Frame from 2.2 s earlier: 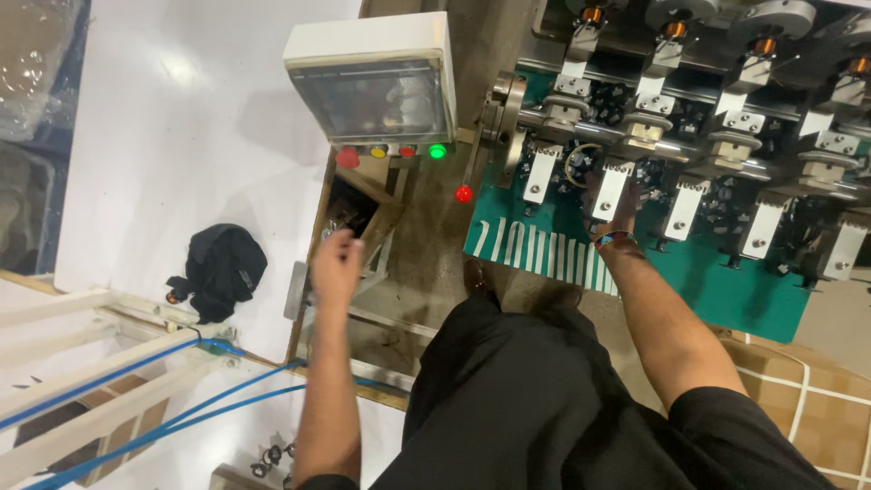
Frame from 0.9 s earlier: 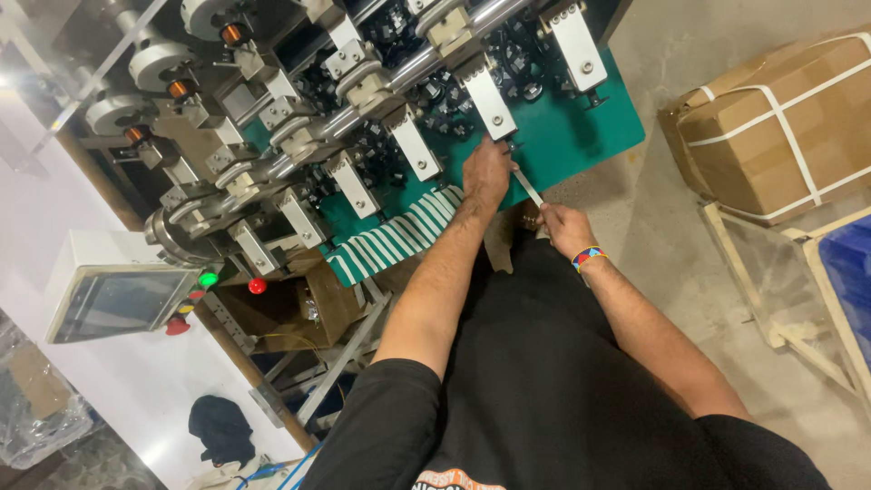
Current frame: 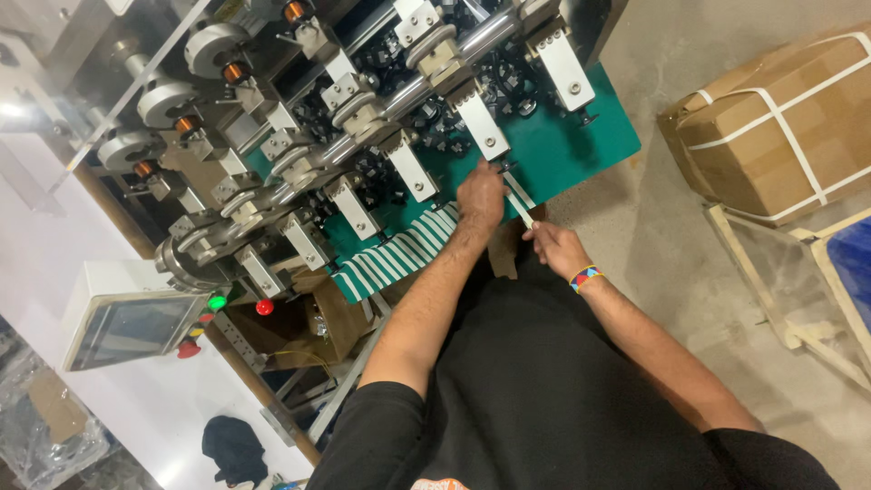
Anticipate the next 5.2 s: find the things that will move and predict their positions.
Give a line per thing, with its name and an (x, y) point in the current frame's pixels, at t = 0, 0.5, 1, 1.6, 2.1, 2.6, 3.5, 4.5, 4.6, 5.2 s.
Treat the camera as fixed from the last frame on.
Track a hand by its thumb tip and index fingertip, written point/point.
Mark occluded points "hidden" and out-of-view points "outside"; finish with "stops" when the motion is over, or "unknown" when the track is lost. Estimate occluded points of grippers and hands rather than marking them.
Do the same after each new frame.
white tape strip: (519, 208) (504, 189) stops
white tape strip: hidden (518, 249) (507, 203) (496, 194) stops
white tape strip: hidden hidden hidden (509, 231) (489, 198) stops
white tape strip: hidden hidden hidden hidden (503, 245) (494, 215) (481, 203) stops
short lever with red knob: (264, 306) (264, 306) (264, 306) (264, 306) (264, 306) (264, 306) (264, 306) (268, 296) (275, 292) (265, 290)
left hand: (508, 178)/(501, 166) (518, 239)/(498, 223) (501, 178)/(487, 168) (501, 213)/(487, 210) (495, 224)/(473, 201) (482, 180)/(471, 175) (465, 197)/(447, 183) (241, 286)/(265, 273) (246, 265)/(277, 260) (241, 273)/(270, 266)
right hand: (527, 214)/(517, 231) (497, 249)/(500, 240) (510, 216)/(510, 233) (505, 238)/(503, 245) (484, 242)/(493, 247) (496, 223)/(496, 243) (482, 228)/(488, 250) (453, 80)/(457, 37) (437, 64)/(451, 24) (417, 34)/(428, 3)

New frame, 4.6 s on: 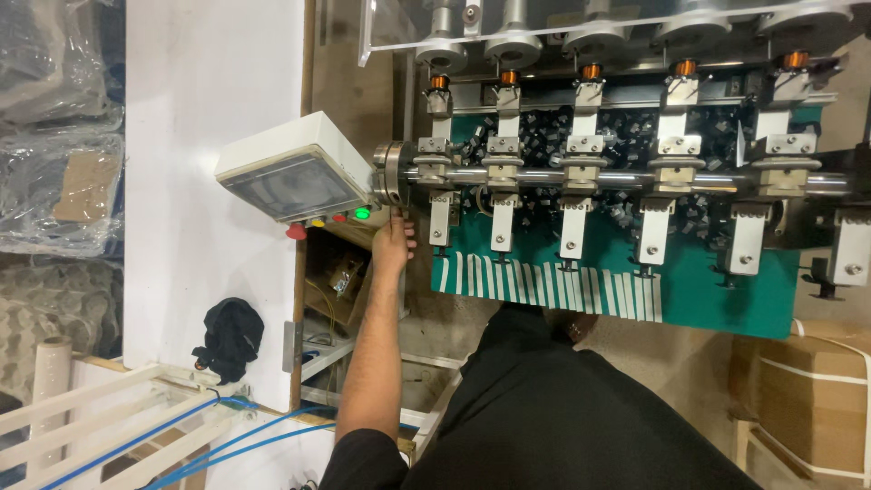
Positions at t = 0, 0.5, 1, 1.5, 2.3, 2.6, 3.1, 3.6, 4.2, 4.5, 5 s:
black-handled scissors: hidden hidden hidden hidden hidden hidden (651, 339) (681, 325) (606, 312) (588, 296) (556, 286)
left hand: (396, 206)/(412, 219) (393, 211)/(410, 220) (373, 210)/(405, 203) (353, 206)/(384, 207) (492, 324)/(486, 335) (489, 338)/(476, 358) (504, 344)/(496, 344) (505, 352)/(493, 352) (486, 333)/(489, 334) (474, 319)/(474, 324) (466, 309)/(468, 318)
right hand: (713, 179)/(736, 157) (694, 143)/(714, 127) (703, 158)/(717, 147) outside (743, 200)/(751, 191) (739, 199)/(768, 180) (636, 342)/(654, 332) (661, 334)/(693, 319) (592, 324)/(616, 303) (578, 309)/(599, 293) (554, 299)/(565, 283)

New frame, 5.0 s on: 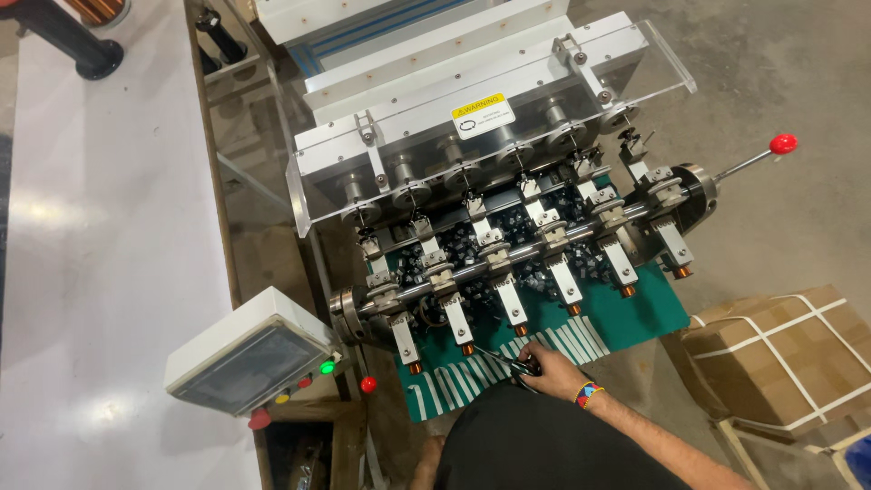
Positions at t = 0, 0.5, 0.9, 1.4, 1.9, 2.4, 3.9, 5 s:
black-handled scissors: (517, 363) (528, 364) (556, 343) (716, 318) (734, 145) (718, 169) (711, 216) (645, 245)
left hand: (450, 430)/(455, 439) (462, 423)/(463, 431) (485, 421)/(486, 428) (572, 379)/(572, 389) (646, 152)/(630, 161) (634, 143)/(623, 147) (606, 181)/(602, 182) (546, 207)/(542, 207)
right hand: (521, 375)/(522, 358) (536, 377)/(537, 361) (558, 358)/(558, 340) (735, 325)/(718, 308) (749, 155)/(727, 126) (736, 176)/(715, 155) (737, 226)/(703, 200) (664, 256)/(636, 229)

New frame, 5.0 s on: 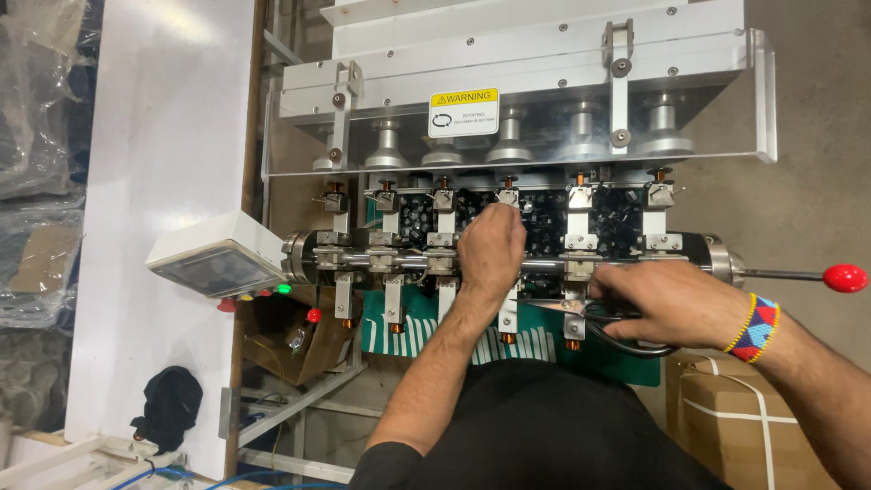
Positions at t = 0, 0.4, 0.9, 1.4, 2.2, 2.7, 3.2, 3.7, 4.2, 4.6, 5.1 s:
black-handled scissors: (593, 312) (561, 292) (468, 260) (543, 322) (553, 353) (546, 368) (551, 372) (552, 373) (526, 349) (429, 246) (417, 271)
left hand: (517, 219)/(515, 218) (487, 215)/(487, 213) (423, 194)/(420, 197) (437, 201)/(428, 206) (428, 209)/(419, 208) (424, 208)/(428, 206) (429, 208)/(426, 202) (464, 217)/(468, 209) (454, 241)/(451, 230) (354, 212)/(351, 214) (364, 201)/(361, 199)
right hand: (605, 334)/(596, 289) (575, 321)/(571, 268) (481, 277)/(482, 241) (554, 344)/(548, 305) (567, 372)/(561, 336) (562, 388)/(556, 351) (566, 390)/(561, 354) (571, 391)/(562, 354) (545, 374)/(538, 332) (441, 272)/(446, 223) (426, 289)/(431, 254)

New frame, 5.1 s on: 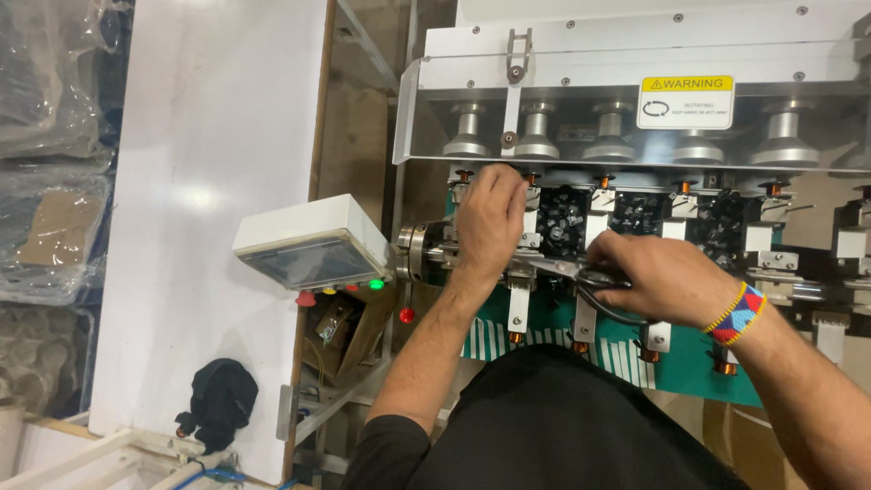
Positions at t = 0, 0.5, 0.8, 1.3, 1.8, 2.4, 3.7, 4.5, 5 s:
black-handled scissors: (578, 275) (596, 323) (534, 248) (526, 287) (642, 391) hidden hidden hidden hidden
copper coil on black bobbin: hidden hidden hidden hidden (803, 378) (803, 378) (741, 419) (576, 438) (594, 414)
left hand: (522, 191)/(516, 189) (561, 215)/(558, 215) (446, 189)/(437, 194) (453, 194)/(449, 193) (485, 210)/(484, 203) (633, 287)/(626, 279) (730, 437)/(733, 409) (562, 421)/(577, 400) (580, 401)/(583, 374)
right hand: (593, 297)/(595, 257) (615, 347)/(612, 305) (541, 287)/(560, 238) (536, 313)/(537, 271) (640, 391)/(643, 380) (686, 298)/(696, 277) (731, 391)/(716, 415) (590, 422)/(585, 419) (576, 433)/(573, 443)

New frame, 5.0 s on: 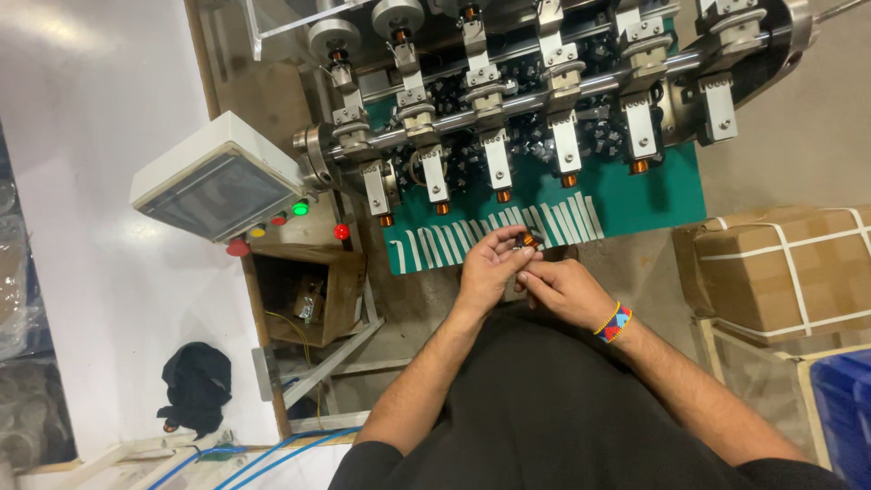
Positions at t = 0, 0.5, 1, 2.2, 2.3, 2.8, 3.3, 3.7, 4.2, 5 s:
copper coil on black bobbin: (527, 241) (544, 244) (595, 222) (544, 261) (564, 258) (642, 194) stops
copper coil on black bobbin: (640, 166) (640, 166) (640, 166) (640, 166) (640, 166) (640, 166) (638, 169) (592, 244) (518, 225) (550, 222)
white tape strip: (593, 216) (595, 216) (593, 261) (540, 261) (559, 259) hidden hidden hidden hidden hidden
left hand: (524, 251)/(522, 227) (544, 255)/(532, 234) (578, 250)/(580, 204) (537, 262)/(542, 228) (548, 266)/(538, 232) (619, 155)/(636, 140) (625, 189)/(630, 192) (590, 254)/(595, 224) (521, 237)/(528, 213) (545, 236)/(534, 215)
right hand: (525, 276)/(527, 290) (585, 192)/(585, 188) (580, 227)/(576, 210) (543, 274)/(544, 252) (558, 268)/(566, 250) (625, 203)/(636, 182) (630, 165)/(608, 177) (587, 229)/(592, 258) (548, 259)/(541, 268) (578, 225)/(582, 206)

